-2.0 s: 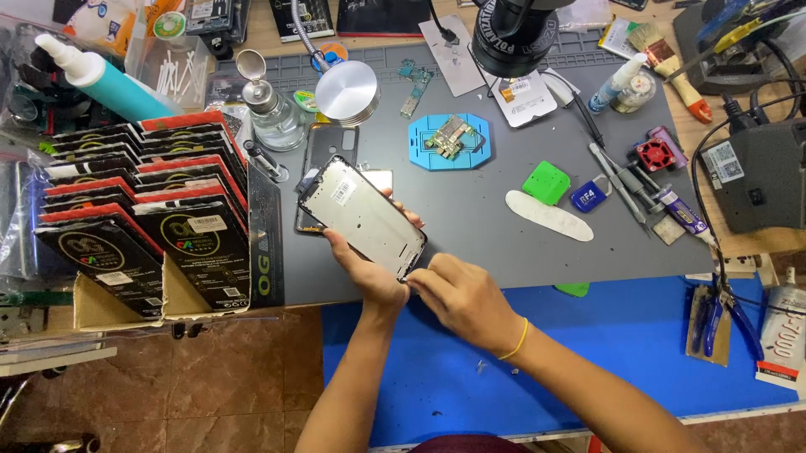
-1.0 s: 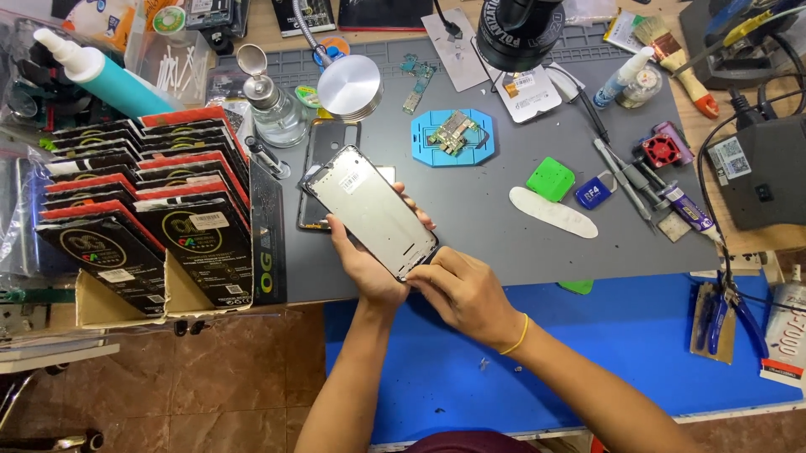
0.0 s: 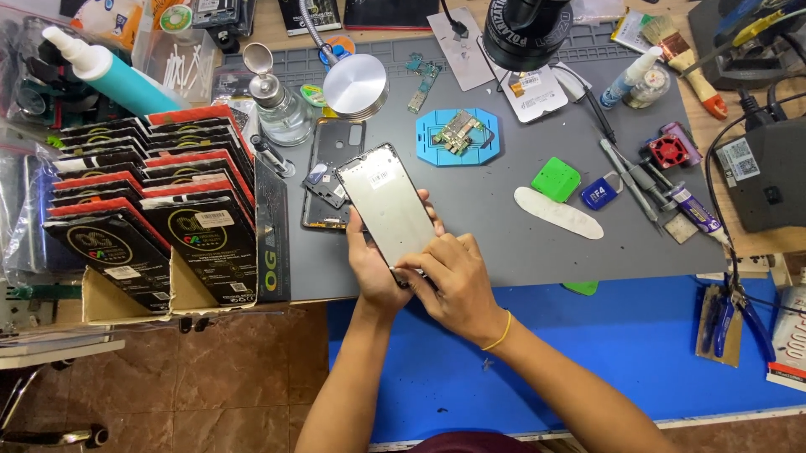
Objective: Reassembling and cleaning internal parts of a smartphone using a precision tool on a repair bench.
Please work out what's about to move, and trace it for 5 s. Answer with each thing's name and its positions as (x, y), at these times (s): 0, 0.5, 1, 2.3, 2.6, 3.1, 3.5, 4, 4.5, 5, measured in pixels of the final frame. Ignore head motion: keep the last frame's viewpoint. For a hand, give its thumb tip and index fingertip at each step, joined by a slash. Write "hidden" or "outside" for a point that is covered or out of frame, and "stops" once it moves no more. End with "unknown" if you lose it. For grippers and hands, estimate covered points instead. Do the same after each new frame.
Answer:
silver smartphone frame: (388, 210) (396, 211) (395, 209) (386, 214) (387, 211) (396, 211) (400, 211) (397, 212) (410, 216) (411, 220)
white cotton swab: hidden hidden hidden (439, 260) (451, 242) (452, 246) (443, 218) (443, 223) (433, 188) (430, 174)
left hand: (351, 209)/(424, 190) (356, 208)/(424, 189) (355, 210)/(430, 192) (350, 222)/(416, 185) (350, 214)/(419, 185) (360, 209)/(416, 184) (363, 209)/(416, 186) (359, 209)/(413, 183) (377, 209)/(434, 178) (377, 208)/(433, 179)
right hand: (400, 267)/(402, 264) (404, 265)/(405, 262) (409, 278)/(405, 273) (443, 259)/(448, 259) (457, 241)/(461, 240) (452, 242)/(463, 246) (444, 220)/(456, 225) (443, 224)/(455, 230) (437, 190)/(447, 194) (435, 174)/(440, 171)

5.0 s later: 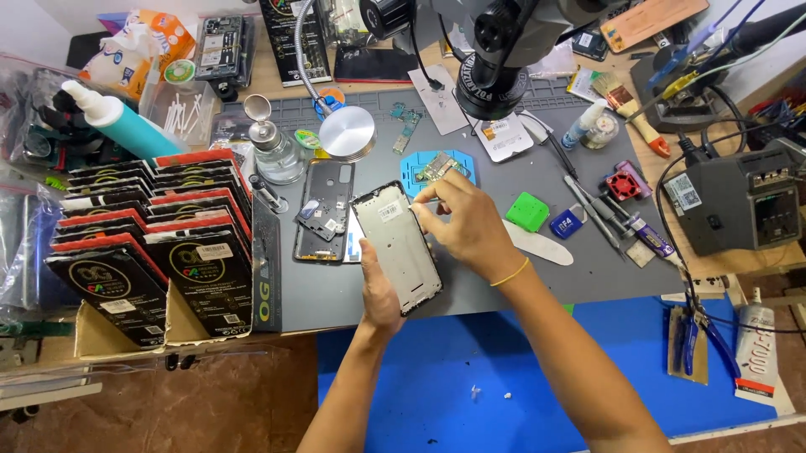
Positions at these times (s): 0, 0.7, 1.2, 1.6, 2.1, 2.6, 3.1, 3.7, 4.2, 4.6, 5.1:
white cotton swab: (413, 206) (428, 204) (436, 237) (438, 243) (437, 241) (439, 247) hidden hidden hidden (482, 264) (494, 257)
left hand: (366, 238)/(416, 211) (369, 235)/(437, 232) (369, 235)/(437, 233) (376, 233)/(438, 236) (375, 231)/(435, 235) (377, 233)/(433, 235) (376, 232)/(432, 236) (376, 231)/(428, 229) stops
right hand: (418, 207)/(422, 204) (430, 209)/(435, 206) (439, 236)/(449, 231) (439, 243)/(450, 237) (442, 241)/(450, 237) (440, 246)/(445, 243) (442, 245)/(450, 245) (444, 259)/(448, 267) (440, 263)/(447, 264) (492, 265)/(480, 249) (613, 223)/(622, 235)

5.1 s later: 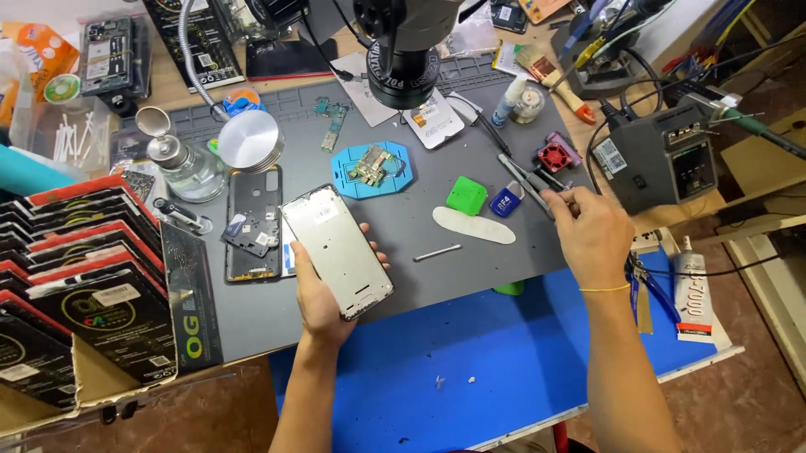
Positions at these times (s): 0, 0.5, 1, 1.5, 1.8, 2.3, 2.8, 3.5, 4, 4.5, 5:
gray metal precision knife: (528, 187) (518, 180) (497, 220) (474, 249) (447, 272) (431, 277) (421, 268) (416, 277) (423, 290) (428, 297) (430, 298)
left hand: (291, 244)/(364, 223) (289, 243)/(364, 220) (292, 244)/(362, 218) (293, 241)/(360, 218) (295, 241)/(360, 218) (303, 244)/(361, 218) (312, 250)/(365, 216) stops
right hand: (551, 194)/(561, 204) (534, 213)/(532, 198) (509, 220)/(496, 212) (456, 241)/(458, 208) (414, 257)/(427, 252) (389, 251)/(384, 243) (386, 246)/(380, 236) (378, 246)/(380, 247) (386, 258)/(388, 263) stops

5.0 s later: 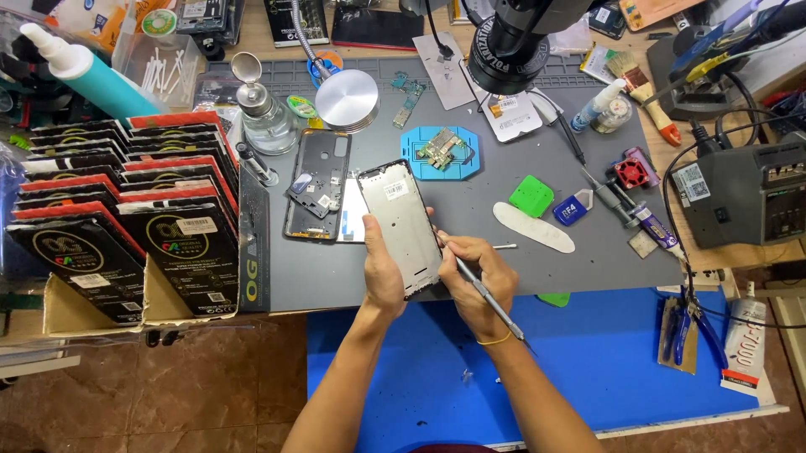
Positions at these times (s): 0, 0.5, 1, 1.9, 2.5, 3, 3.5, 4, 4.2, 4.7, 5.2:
gray metal precision knife: (485, 292) (480, 290) (470, 290) (474, 292) (464, 298) (471, 301) (524, 302) (473, 262) (458, 286) (460, 288) (512, 301)
left hand: (368, 221)/(425, 202) (369, 222)/(424, 200) (364, 220)/(419, 199) (364, 220)/(419, 199) (362, 220)/(418, 200) (361, 219)/(417, 200) (353, 214)/(422, 204) (359, 219)/(424, 204) (360, 216)/(424, 208) (360, 217)/(423, 199) (350, 213)/(424, 205)
right hand: (446, 245)/(449, 252) (443, 245)/(446, 251) (441, 245)/(442, 254) (440, 247)/(442, 254) (441, 249)/(441, 258) (441, 255)/(443, 263) (488, 259)/(467, 270) (472, 273)/(468, 238) (455, 295)/(443, 255) (453, 283)/(440, 249) (517, 274)/(490, 248)

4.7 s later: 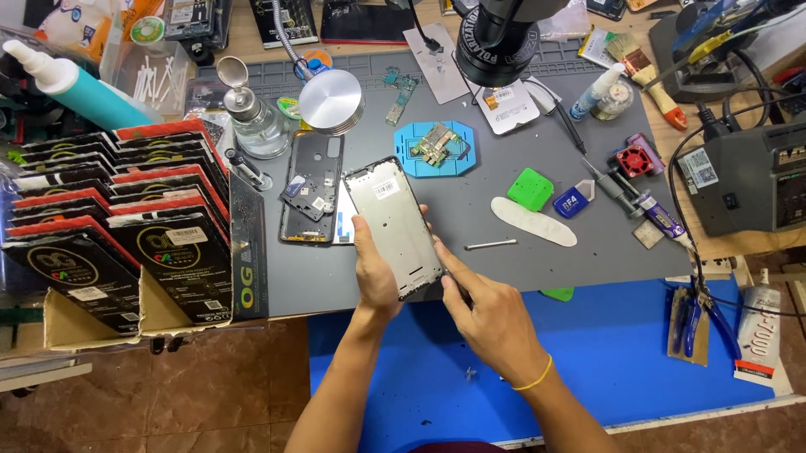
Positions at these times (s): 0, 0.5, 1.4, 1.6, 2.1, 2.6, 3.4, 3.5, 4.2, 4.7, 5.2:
gray metal precision knife: (457, 287) (510, 299) (462, 302) (462, 302) (460, 297) (468, 302) (487, 287) (487, 287) (471, 292) (470, 298) (463, 297)
right hand: (450, 282)/(435, 248) (514, 272)/(486, 246) (431, 266)/(430, 253) (431, 267)/(429, 252) (432, 265)/(428, 250) (437, 264)/(431, 247) (444, 249)/(440, 240) (443, 249)/(439, 239) (437, 252)/(433, 244) (434, 259)/(429, 246) (433, 258)/(425, 246)

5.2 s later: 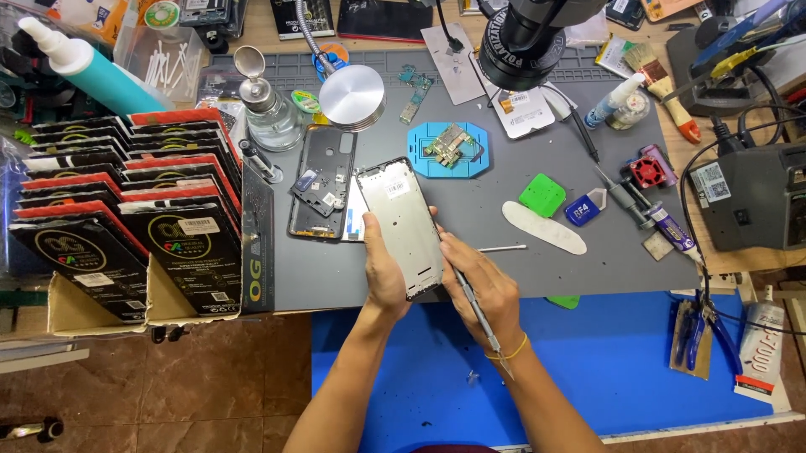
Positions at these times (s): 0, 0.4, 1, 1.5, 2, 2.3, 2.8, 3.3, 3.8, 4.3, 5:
gray metal precision knife: (474, 301) (481, 301) (498, 261) (500, 251) (526, 262) (513, 291) (480, 271) (474, 264) (469, 268) (469, 270) (481, 267)
left hand: (365, 214)/(428, 199) (361, 215)/(426, 203) (358, 210)/(431, 204) (363, 213)/(430, 205) (364, 210)/(435, 203) (358, 209)/(431, 202) (361, 214)/(421, 200) (367, 218)/(426, 198) (377, 222)/(426, 194) (382, 227)/(434, 201) (366, 220)/(419, 200)
right hand: (445, 260)/(438, 247) (451, 259)/(445, 248) (464, 220)/(446, 230) (475, 213)/(460, 204) (467, 235)/(468, 220) (480, 244)/(471, 229) (435, 233)/(442, 245) (431, 237)/(447, 229) (441, 231)/(448, 237) (440, 234)/(445, 242) (433, 236)/(450, 227)

